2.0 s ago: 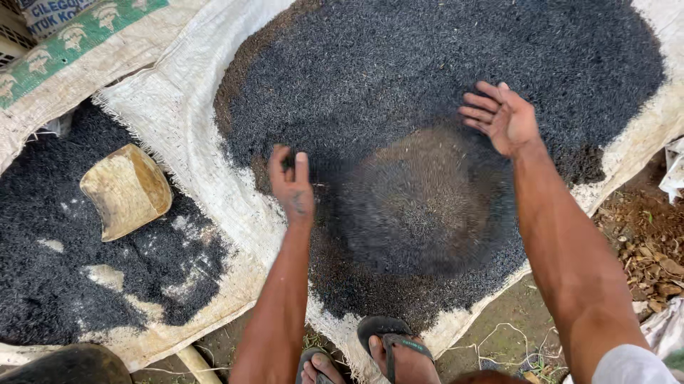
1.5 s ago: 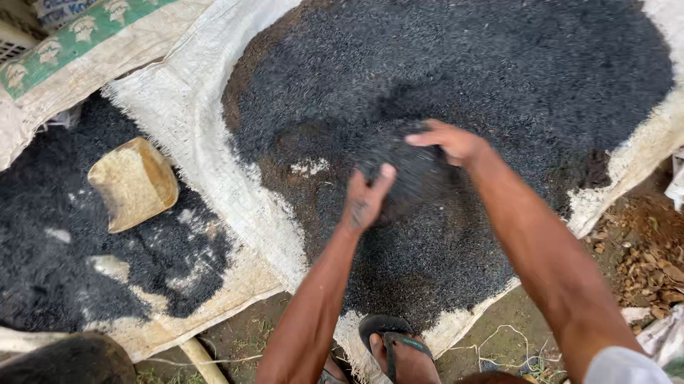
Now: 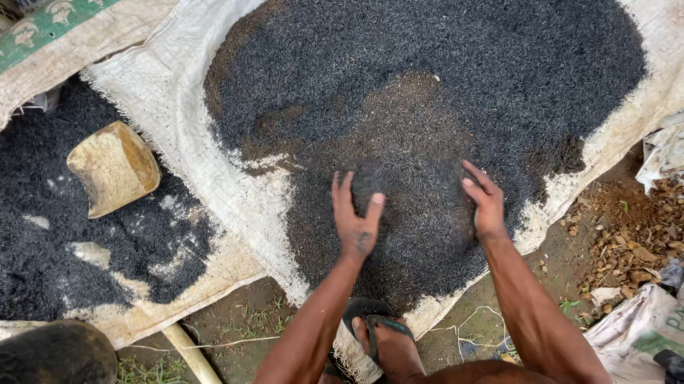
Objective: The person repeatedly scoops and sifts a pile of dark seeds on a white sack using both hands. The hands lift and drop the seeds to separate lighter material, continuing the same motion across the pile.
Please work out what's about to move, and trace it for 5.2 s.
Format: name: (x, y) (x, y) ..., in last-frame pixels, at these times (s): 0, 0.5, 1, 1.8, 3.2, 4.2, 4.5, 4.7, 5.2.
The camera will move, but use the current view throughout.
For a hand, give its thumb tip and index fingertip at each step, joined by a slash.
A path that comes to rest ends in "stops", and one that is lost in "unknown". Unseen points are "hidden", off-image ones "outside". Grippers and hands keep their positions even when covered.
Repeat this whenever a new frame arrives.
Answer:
pile of dark seeds: (406, 133) (403, 132) (407, 130) (407, 130) (407, 138) (396, 139) (396, 141) stops
left hand: (380, 195)/(351, 171) (330, 152)/(306, 142) (389, 157)/(377, 163) (399, 161)/(389, 159) (379, 188)/(365, 171) (396, 217)/(367, 182) (472, 363)/(490, 348) (461, 339)/(483, 316) (427, 296)/(433, 294)
right hand: (465, 183)/(466, 164) (446, 121)/(454, 97) (413, 156)/(417, 131) (433, 146)/(426, 127) (442, 150)/(440, 137) (530, 225)/(521, 193) (498, 245)/(507, 220) (487, 255)/(501, 227) (481, 237)/(467, 211)

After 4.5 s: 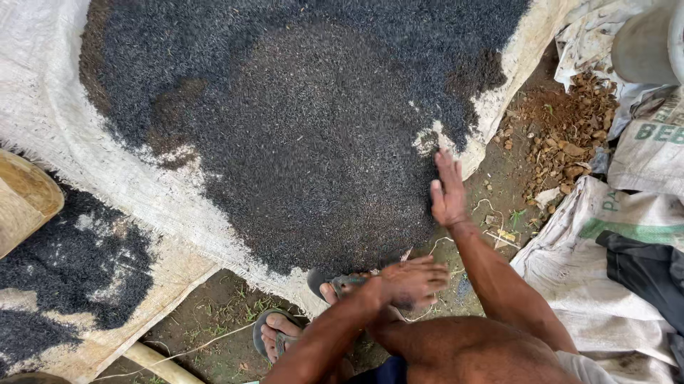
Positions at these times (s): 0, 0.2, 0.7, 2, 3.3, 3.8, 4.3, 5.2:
pile of dark seeds: (315, 101) (319, 99) (317, 104) (325, 98) (326, 99) (333, 106) stops
left hand: (438, 297)/(451, 279) (426, 279)/(441, 252) (382, 247)/(389, 245) (322, 167)/(296, 139) (324, 138)/(309, 125) (231, 145)/(214, 135) (282, 146)/(298, 144) (206, 142)/(187, 135)
right hand: (437, 180)/(441, 154) (429, 193)/(436, 162) (415, 175)/(399, 154) (323, 126)/(315, 98) (350, 139)/(347, 118) (408, 56)/(392, 52) (367, 99)/(352, 111) (392, 34)/(373, 35)

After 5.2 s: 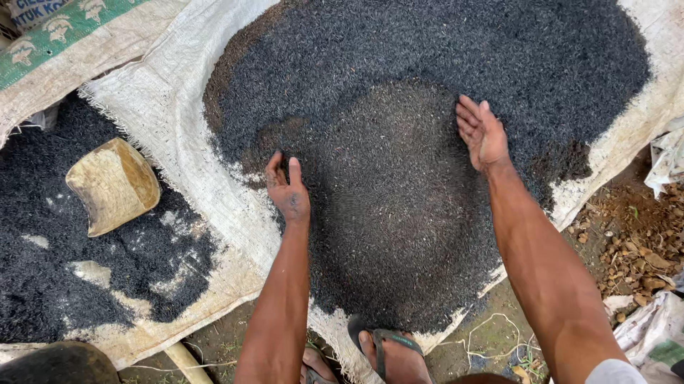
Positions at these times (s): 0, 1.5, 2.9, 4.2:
left hand: (294, 158)/(280, 149) (321, 152)/(304, 137) (321, 194)/(300, 182) (350, 185)/(336, 168)
right hand: (485, 101)/(463, 96) (406, 103)/(410, 95) (509, 173)/(517, 156) (381, 156)/(377, 129)

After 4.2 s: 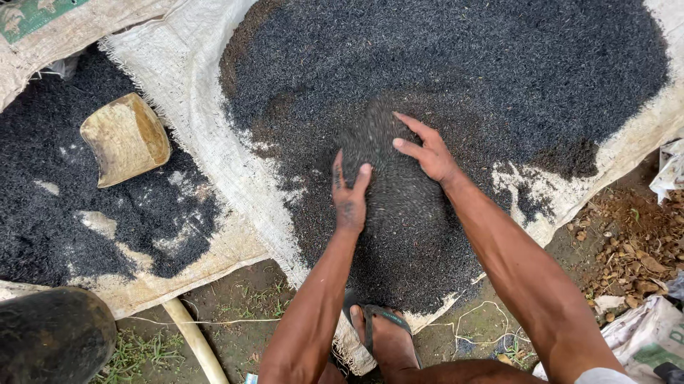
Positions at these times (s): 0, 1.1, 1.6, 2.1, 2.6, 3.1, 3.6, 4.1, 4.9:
pile of dark seeds: (411, 128) (403, 123) (402, 126) (404, 129) (403, 125) (408, 125) (407, 125) (413, 128) (393, 124)
left hand: (362, 167)/(348, 150) (361, 140)/(373, 156) (343, 205)/(325, 186) (372, 173)/(393, 167) (329, 177)/(314, 171) (328, 206)/(308, 191) (354, 223)/(343, 209) (347, 172)/(368, 156) (479, 315)/(482, 299)
right hand: (396, 141)/(394, 114) (431, 126)/(410, 115) (484, 137)/(457, 138) (430, 138)/(432, 133) (432, 130)/(441, 104) (489, 164)/(480, 155) (481, 185)/(461, 168) (478, 153)/(448, 140) (508, 208)/(514, 189)

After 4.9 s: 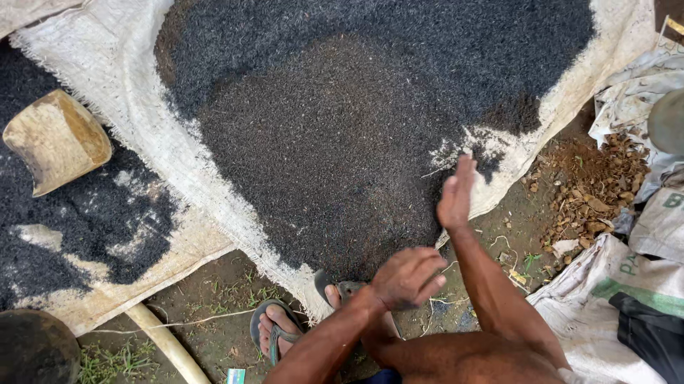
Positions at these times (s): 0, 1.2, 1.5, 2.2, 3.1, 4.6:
pile of dark seeds: (337, 101) (345, 103) (335, 107) (328, 108) (338, 92) (322, 88)
left hand: (439, 279)/(441, 264) (338, 272)/(334, 271) (342, 290)/(343, 280) (333, 266)/(326, 257) (311, 236)/(283, 221) (286, 230)/(278, 238)
right hand: (457, 172)/(462, 153) (405, 304)/(385, 275) (391, 301)/(370, 267) (407, 275)/(381, 253) (338, 267)/(327, 247) (338, 225)/(326, 212)

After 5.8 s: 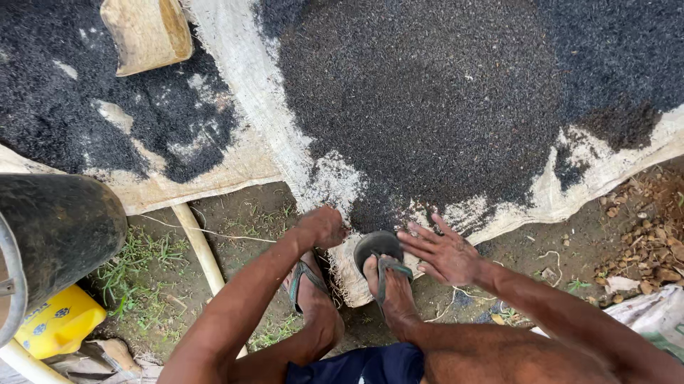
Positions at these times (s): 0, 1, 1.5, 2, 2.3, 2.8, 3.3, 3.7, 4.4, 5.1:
pile of dark seeds: (438, 69) (443, 61) (462, 60) (455, 78) (461, 79) (469, 79) (466, 81) (474, 86) (459, 77) (463, 79)
left hand: (343, 233)/(327, 240) (339, 176)/(343, 156) (375, 129)/(369, 138) (421, 115)/(398, 129) (399, 135)/(386, 137) (454, 151)/(448, 155) (410, 115)/(391, 124) (458, 99)/(444, 123) (347, 105)/(332, 119) (452, 119)/(448, 121)
right hand: (415, 263)/(394, 241) (424, 136)/(391, 141) (543, 180)/(525, 171) (474, 136)/(456, 133) (502, 176)/(507, 148) (455, 191)/(459, 159) (543, 134)/(521, 128) (519, 162)/(522, 147) (586, 135)/(588, 119) (522, 114)/(506, 97)

